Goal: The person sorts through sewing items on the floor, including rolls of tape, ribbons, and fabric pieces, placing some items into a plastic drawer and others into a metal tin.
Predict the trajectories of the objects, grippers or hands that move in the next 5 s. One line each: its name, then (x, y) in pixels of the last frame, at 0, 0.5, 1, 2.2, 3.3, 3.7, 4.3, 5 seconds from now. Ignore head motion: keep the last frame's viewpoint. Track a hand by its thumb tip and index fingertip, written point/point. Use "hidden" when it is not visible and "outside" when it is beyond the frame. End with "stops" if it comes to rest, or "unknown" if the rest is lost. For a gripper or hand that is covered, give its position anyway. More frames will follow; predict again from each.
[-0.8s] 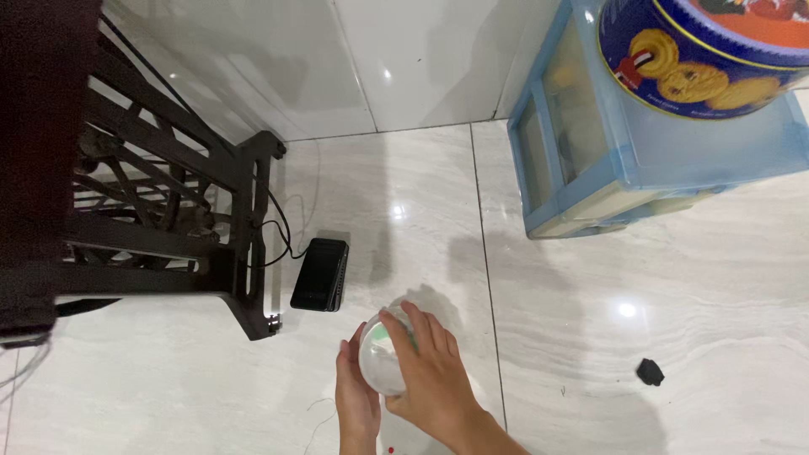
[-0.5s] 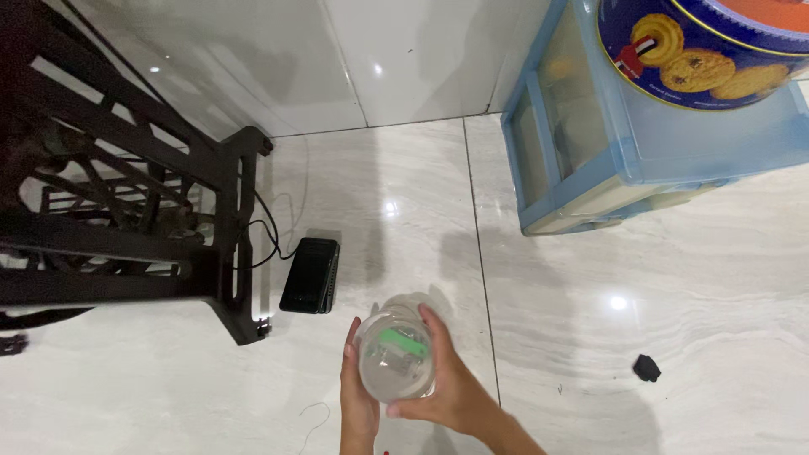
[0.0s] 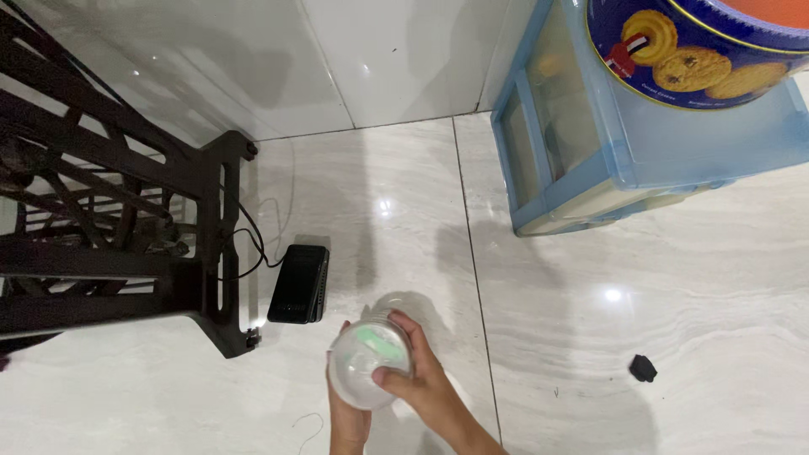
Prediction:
stack of clear round plastic containers: (372, 360) (368, 361) (595, 310) outside outside outside hidden hidden
left hand: (335, 353)/(350, 327) (353, 340)/(374, 321) (531, 263)/(559, 234) outside (643, 45)/(562, 64) (609, 174)/(536, 152) outside outside
right hand: (375, 372)/(391, 315) (378, 353)/(382, 315) (649, 338)/(601, 274) outside outside (783, 181)/outside outside outside

